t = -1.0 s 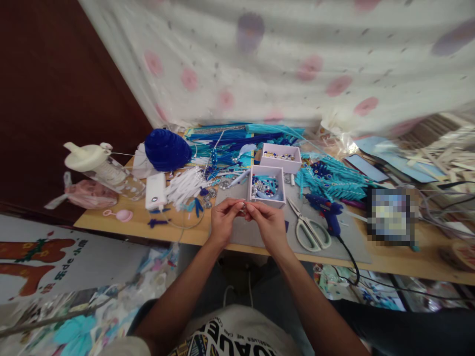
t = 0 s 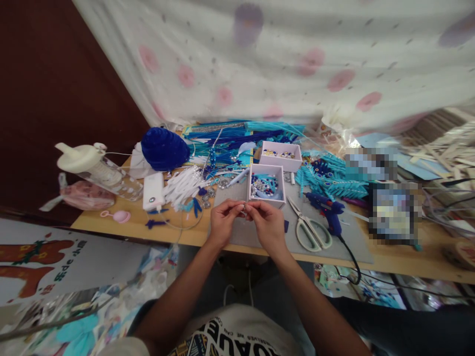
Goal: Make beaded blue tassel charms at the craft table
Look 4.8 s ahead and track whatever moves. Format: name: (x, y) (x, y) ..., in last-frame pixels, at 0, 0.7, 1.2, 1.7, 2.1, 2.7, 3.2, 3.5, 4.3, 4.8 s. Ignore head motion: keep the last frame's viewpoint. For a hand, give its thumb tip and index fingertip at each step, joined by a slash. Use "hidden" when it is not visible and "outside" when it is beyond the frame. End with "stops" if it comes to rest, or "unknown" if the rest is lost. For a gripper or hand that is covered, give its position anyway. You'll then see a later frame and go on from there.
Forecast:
small white pearl bead: (243, 209) (242, 209) (245, 204) (248, 200) (246, 201) (246, 202) (247, 204) (247, 207) stops
left hand: (243, 205)/(244, 205) (239, 195)/(241, 205) (242, 193)/(242, 202) (249, 204)/(249, 197) (247, 202)/(247, 198) (247, 204)/(248, 200) (249, 206)/(249, 202) (248, 209)/(249, 204) stops
right hand: (245, 205)/(244, 208) (245, 203)/(243, 201) (242, 205)/(243, 200) (252, 200)/(252, 195) (250, 202)/(251, 196) (250, 204)/(245, 201) (254, 205)/(247, 206) (253, 207)/(247, 207) (253, 209)/(252, 208) (254, 209)/(251, 211)

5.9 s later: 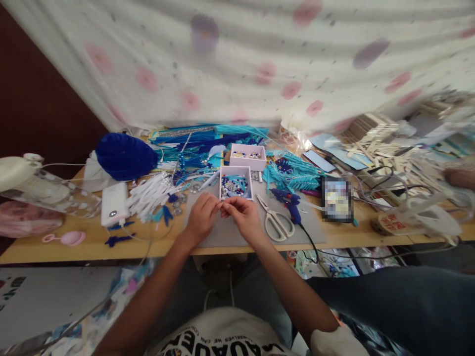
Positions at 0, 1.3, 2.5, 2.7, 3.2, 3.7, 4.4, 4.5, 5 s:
left hand: (220, 203)/(220, 212) (190, 191)/(192, 193) (214, 193)/(216, 192) (215, 195)/(217, 193) (212, 195)/(214, 194) (215, 196)/(213, 194) (214, 196)/(213, 190) (215, 196)/(212, 191) (214, 197)/(211, 194)

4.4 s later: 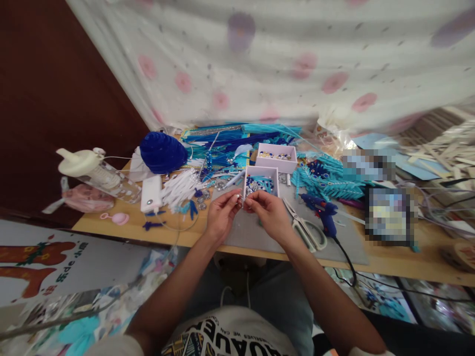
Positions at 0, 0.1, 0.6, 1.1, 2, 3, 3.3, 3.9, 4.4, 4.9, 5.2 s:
thin clear beading thread: (244, 199) (244, 199) (242, 200) (241, 199) (242, 201) (244, 203) (242, 205) (241, 204) (242, 206) (242, 204) (236, 207)
left hand: (239, 196)/(238, 190) (240, 197)/(237, 191) (239, 197)/(235, 194) (237, 197)/(234, 196) (239, 201)/(236, 198) (243, 206)/(240, 203) (240, 204)/(240, 205) (237, 206)/(241, 209) (227, 199)/(232, 198) (243, 201)/(241, 214) (235, 201)/(235, 211)
right hand: (245, 200)/(247, 205) (244, 199)/(246, 205) (243, 200)/(244, 206) (242, 200)/(244, 206) (241, 201)/(243, 206) (244, 203)/(245, 208) (243, 203)/(244, 208) (242, 205)/(243, 210) (246, 202)/(246, 207) (243, 208)/(242, 211) (251, 205)/(252, 189)

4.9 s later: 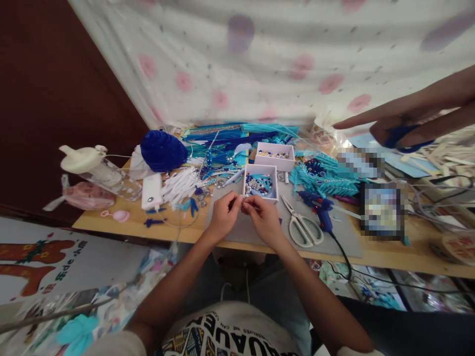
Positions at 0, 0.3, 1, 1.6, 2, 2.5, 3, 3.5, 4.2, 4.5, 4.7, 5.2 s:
thin clear beading thread: (243, 200) (237, 203) (231, 206) (233, 202) (239, 202) (242, 202) (240, 204) (240, 205) (242, 204) (242, 203) (243, 203) (243, 199)
left hand: (243, 197)/(241, 209) (236, 197)/(236, 207) (232, 205)/(232, 215) (222, 197)/(227, 198) (233, 206)/(235, 199) (238, 204)/(240, 204) (237, 205)/(239, 208) (237, 206)/(236, 210) (214, 199)/(217, 192) (215, 199)/(218, 193) (217, 196)/(219, 199) (232, 197)/(231, 196)
right hand: (243, 204)/(242, 207) (252, 200)/(252, 185) (234, 209)/(231, 209) (242, 203)/(239, 206) (242, 202)/(240, 206) (243, 202)/(243, 206) (240, 206)/(238, 205) (241, 204)/(239, 207) (243, 204)/(240, 208) (243, 204)/(240, 208) (243, 204)/(240, 208) (246, 198)/(242, 201)

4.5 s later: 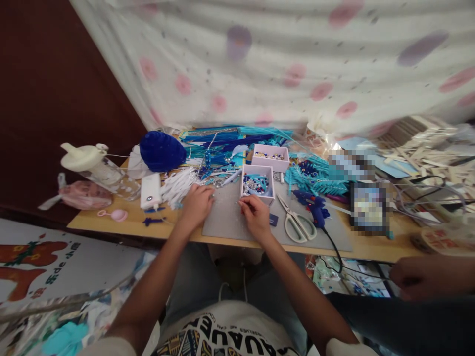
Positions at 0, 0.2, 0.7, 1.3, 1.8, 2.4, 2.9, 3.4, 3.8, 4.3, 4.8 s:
thin clear beading thread: (240, 201) (241, 201) (242, 196) (240, 195) (240, 196) (239, 195) (240, 196) (239, 198) (241, 197) (241, 189) (248, 168)
left hand: (214, 198)/(217, 192) (215, 195)/(217, 198) (232, 195)/(230, 194) (233, 195)/(234, 193) (235, 195)/(236, 194) (236, 195)/(236, 195) (238, 195)/(239, 195) (238, 195)/(239, 198) (238, 192)/(239, 202) (240, 187)/(237, 196) (245, 153)/(241, 166)
right hand: (241, 202)/(239, 206) (241, 202)/(239, 206) (245, 196)/(241, 199) (243, 196)/(239, 198) (243, 196)/(238, 198) (242, 197)/(237, 199) (242, 197)/(238, 199) (242, 198)/(237, 198) (243, 197)/(240, 199) (240, 199)/(240, 189) (250, 180)/(247, 179)

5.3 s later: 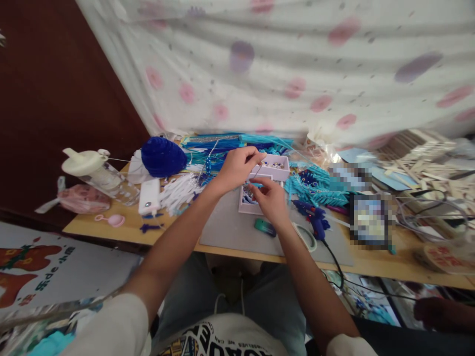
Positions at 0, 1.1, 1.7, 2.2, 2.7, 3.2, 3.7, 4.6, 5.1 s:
thin clear beading thread: (257, 170) (257, 179) (256, 187) (261, 191) (263, 193) (261, 195) (262, 198) (238, 198) (237, 196)
left hand: (267, 150)/(259, 166) (258, 175)/(254, 185) (253, 165)/(251, 174) (258, 154)/(262, 156) (255, 184)/(253, 185) (253, 184)/(254, 188) (257, 180)/(259, 183) (229, 195)/(228, 197) (229, 194)/(229, 196)
right hand: (250, 185)/(249, 182) (258, 184)/(255, 182) (258, 188)/(253, 189) (264, 193)/(258, 192) (263, 194)/(258, 194) (263, 198)/(257, 198) (265, 201)/(258, 202) (238, 200)/(234, 201) (238, 198)/(234, 199)

